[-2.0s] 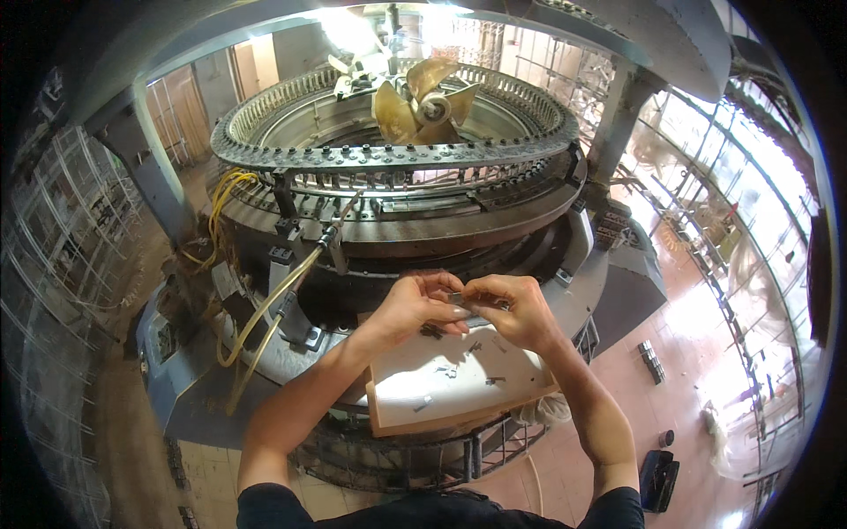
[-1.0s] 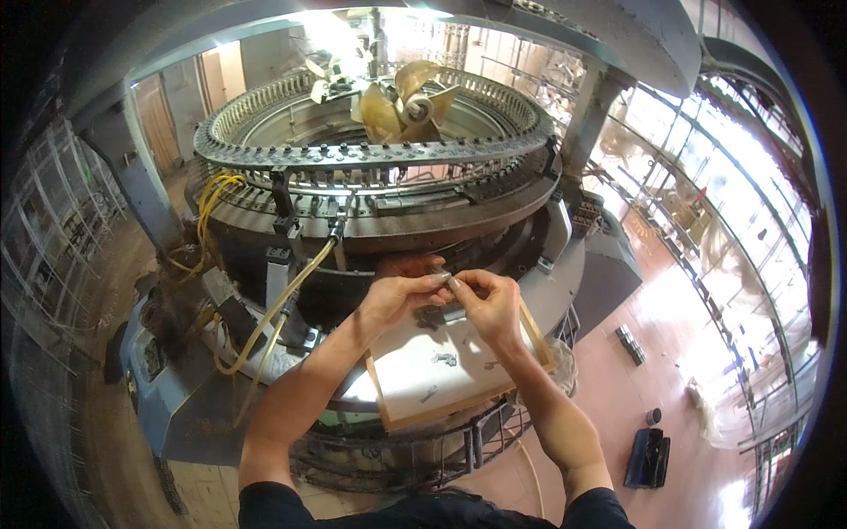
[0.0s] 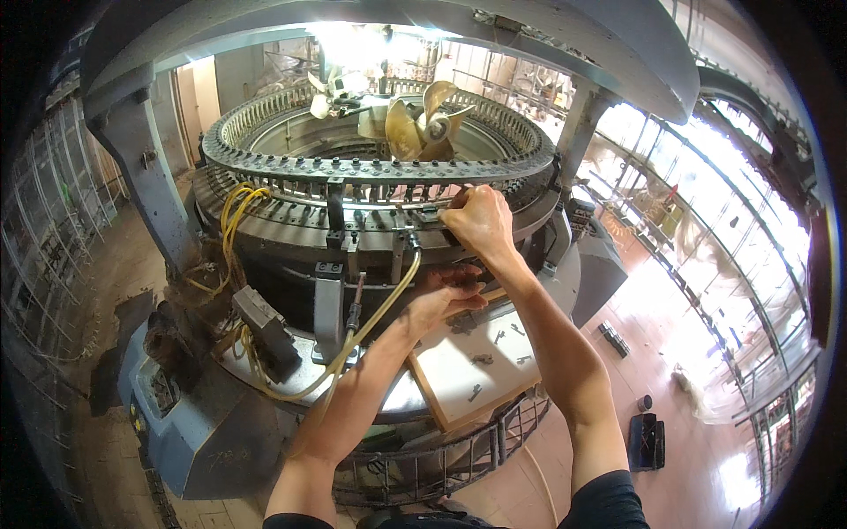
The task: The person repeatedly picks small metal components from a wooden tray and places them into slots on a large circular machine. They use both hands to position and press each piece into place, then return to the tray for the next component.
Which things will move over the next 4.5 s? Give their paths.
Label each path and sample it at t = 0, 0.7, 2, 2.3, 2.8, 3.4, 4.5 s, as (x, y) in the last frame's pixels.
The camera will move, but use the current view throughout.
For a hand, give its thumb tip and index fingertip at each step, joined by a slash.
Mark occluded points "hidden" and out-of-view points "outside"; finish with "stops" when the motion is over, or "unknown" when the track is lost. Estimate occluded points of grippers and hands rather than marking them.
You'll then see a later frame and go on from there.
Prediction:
right hand: (449, 211)/(455, 211) (450, 211)/(460, 212) (456, 212)/(444, 208) (449, 214)/(444, 213) (472, 229)/(468, 219) (473, 287)/(476, 285) (449, 209)/(456, 209)

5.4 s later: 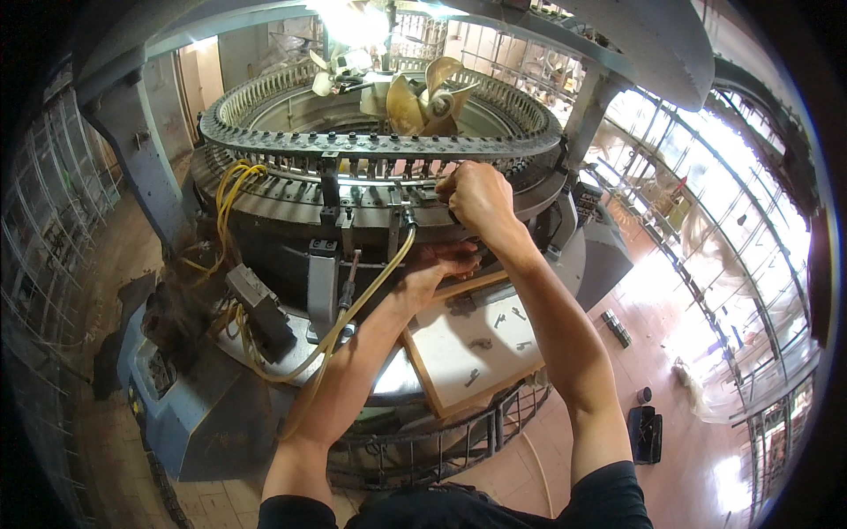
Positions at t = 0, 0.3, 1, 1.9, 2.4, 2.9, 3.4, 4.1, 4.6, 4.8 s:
stack of thin metal sinkers: (470, 257) (472, 253) (490, 288) (495, 291) (499, 292) (496, 293) (483, 285) (474, 342) (432, 333) (430, 336)
left hand: (471, 262)/(472, 248) (468, 259)/(470, 243) (487, 286)/(492, 274) (492, 298)/(499, 284) (495, 301)/(499, 288) (496, 300)/(500, 287) (487, 290)/(482, 272) (477, 350)/(471, 344) (435, 338)/(433, 330) (433, 340)/(430, 324)
right hand: (451, 195)/(445, 193) (482, 200)/(483, 199) (500, 296)/(499, 296) (453, 187)/(458, 192) (452, 193)/(457, 191) (457, 194)/(437, 185) (492, 187)/(477, 176) (488, 342)/(488, 334) (467, 261)/(469, 258) (452, 250)/(452, 245)

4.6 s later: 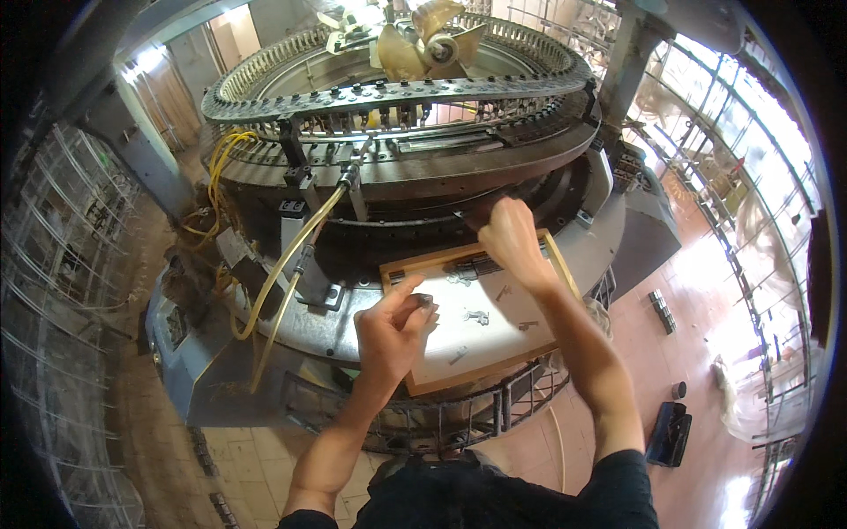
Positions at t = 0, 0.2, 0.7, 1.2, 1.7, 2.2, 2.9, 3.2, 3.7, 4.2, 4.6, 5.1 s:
stack of thin metal sinkers: (423, 300) (421, 304) (421, 315) (410, 349) (379, 370) (347, 413) (433, 408) (434, 411) (438, 410) (440, 410) (444, 407) (411, 393)
left hand: (426, 306)/(426, 296) (423, 308)/(423, 290) (420, 322)/(417, 304) (413, 355)/(414, 350) (389, 392)/(383, 386) (346, 432)/(340, 410) (162, 340)/(155, 341) (160, 341)/(152, 341) (161, 342)/(154, 343) (161, 344)/(155, 344) (165, 373)/(157, 364) (416, 401)/(409, 384)
right hand: (479, 221)/(483, 219) (469, 209)/(470, 204) (440, 307)/(434, 292) (424, 352)/(414, 342) (384, 392)/(378, 380) (354, 414)/(351, 404) (414, 410)/(411, 396) (414, 410)/(409, 400) (412, 410)/(413, 399) (413, 411)/(412, 398) (417, 409)/(416, 393) (426, 408)/(422, 398)

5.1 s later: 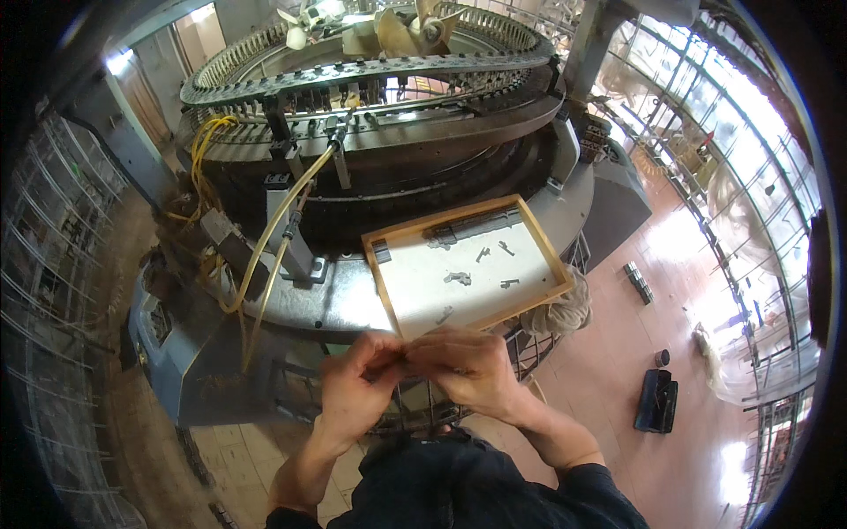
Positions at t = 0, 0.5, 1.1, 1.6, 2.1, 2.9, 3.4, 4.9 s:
stack of thin metal sinkers: (404, 354) (400, 329) (443, 280) (441, 275) (436, 268) (453, 260) (457, 309) (390, 105)
small cluster of metal sinkers: (458, 278) (458, 278) (449, 281) (444, 274) (438, 267) (453, 260) (459, 309) (389, 104)
left hand: (409, 364)/(401, 347) (405, 336)/(408, 321) (447, 284)/(441, 273) (439, 277)/(435, 274) (441, 274)/(429, 275) (435, 278)/(425, 258) (455, 312)/(448, 297) (357, 70)/(394, 35)
right hand: (421, 367)/(416, 357) (462, 281)/(469, 270) (465, 280)/(464, 273) (445, 285)/(446, 269) (441, 275)/(443, 264) (457, 268)/(459, 256) (463, 341)/(462, 332) (393, 110)/(391, 104)

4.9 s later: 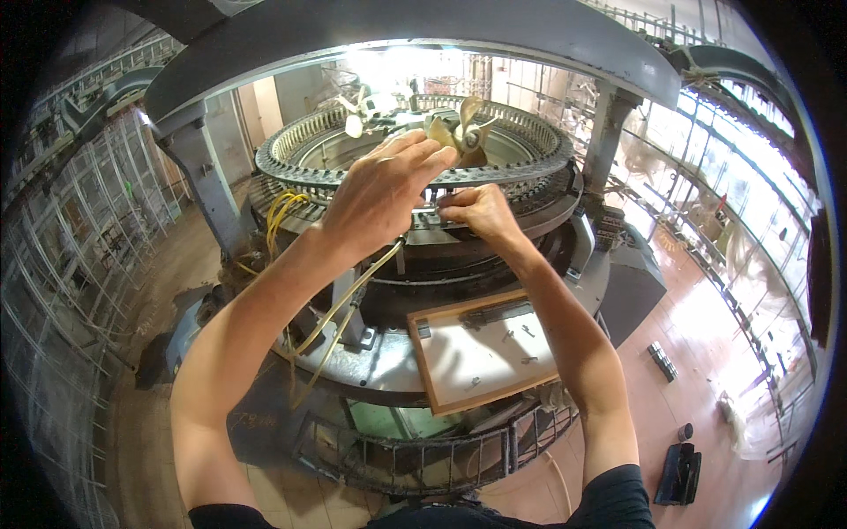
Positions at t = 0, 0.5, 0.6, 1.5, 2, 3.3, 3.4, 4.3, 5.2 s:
left hand: (419, 182)/(447, 157) (431, 195)/(493, 172) (429, 197)/(495, 174) (433, 213)/(500, 189) (433, 213)/(503, 191) (433, 213)/(503, 185) stops
right hand: (441, 211)/(439, 205) (436, 219)/(439, 208) (429, 217)/(436, 208) (430, 222)/(443, 181) unknown

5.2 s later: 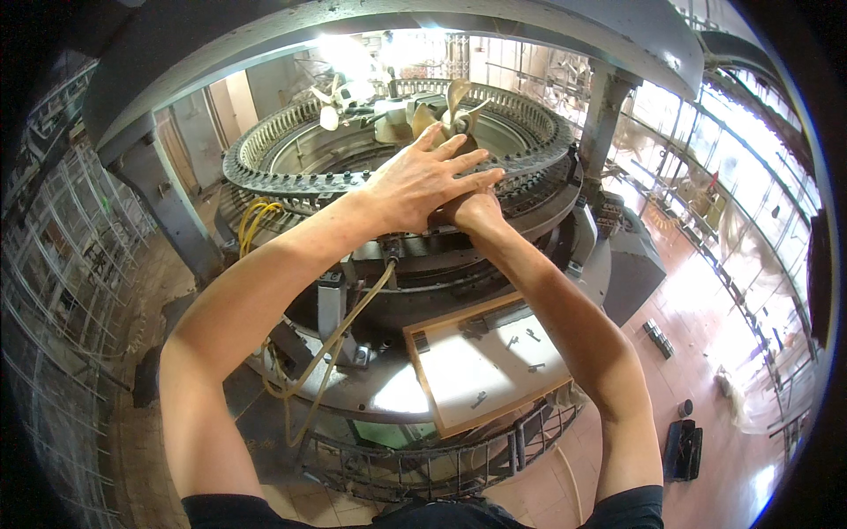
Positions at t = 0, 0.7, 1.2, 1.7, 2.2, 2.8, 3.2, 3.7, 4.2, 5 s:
right hand: (421, 211)/(435, 171) (423, 208)/(438, 172) (425, 207)/(439, 173) (433, 215)/(444, 177) (434, 213)/(439, 177) (437, 204)/(443, 175) (436, 208)/(442, 171) (435, 206)/(440, 177) (437, 208)/(442, 176) (444, 206)/(444, 178)

